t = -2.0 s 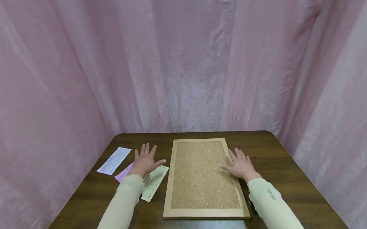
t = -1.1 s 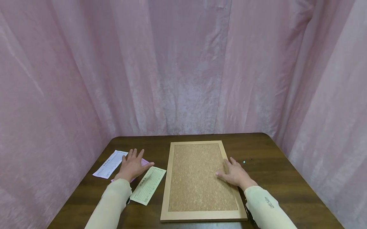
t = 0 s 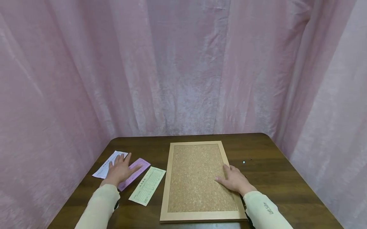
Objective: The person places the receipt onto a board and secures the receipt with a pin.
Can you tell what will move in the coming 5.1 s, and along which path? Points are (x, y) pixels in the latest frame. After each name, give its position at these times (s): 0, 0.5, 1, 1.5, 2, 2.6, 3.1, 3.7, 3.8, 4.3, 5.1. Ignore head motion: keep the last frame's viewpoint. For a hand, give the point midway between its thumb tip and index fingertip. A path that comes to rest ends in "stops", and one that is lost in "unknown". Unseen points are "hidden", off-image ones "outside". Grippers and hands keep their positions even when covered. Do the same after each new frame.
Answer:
left hand: (134, 158) (125, 160) (117, 161) (104, 163) (100, 162) (97, 166) (96, 167) (95, 170) (95, 171) (95, 173) (95, 174)

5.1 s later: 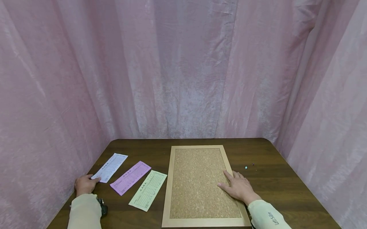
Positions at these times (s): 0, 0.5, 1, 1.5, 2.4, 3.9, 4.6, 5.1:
white paper receipt: (110, 168) (109, 168) (113, 170) (113, 173) (112, 164) (135, 147) (149, 147) (163, 147)
left hand: (94, 177) (94, 177) (94, 177) (93, 175) (93, 169) (117, 153) (133, 149) (145, 149)

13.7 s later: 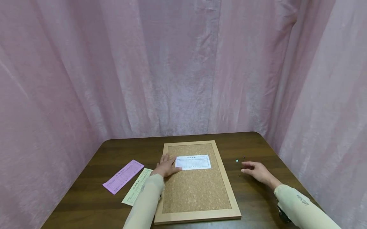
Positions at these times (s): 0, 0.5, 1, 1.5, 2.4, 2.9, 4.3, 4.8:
right hand: (239, 167) (237, 172) stops

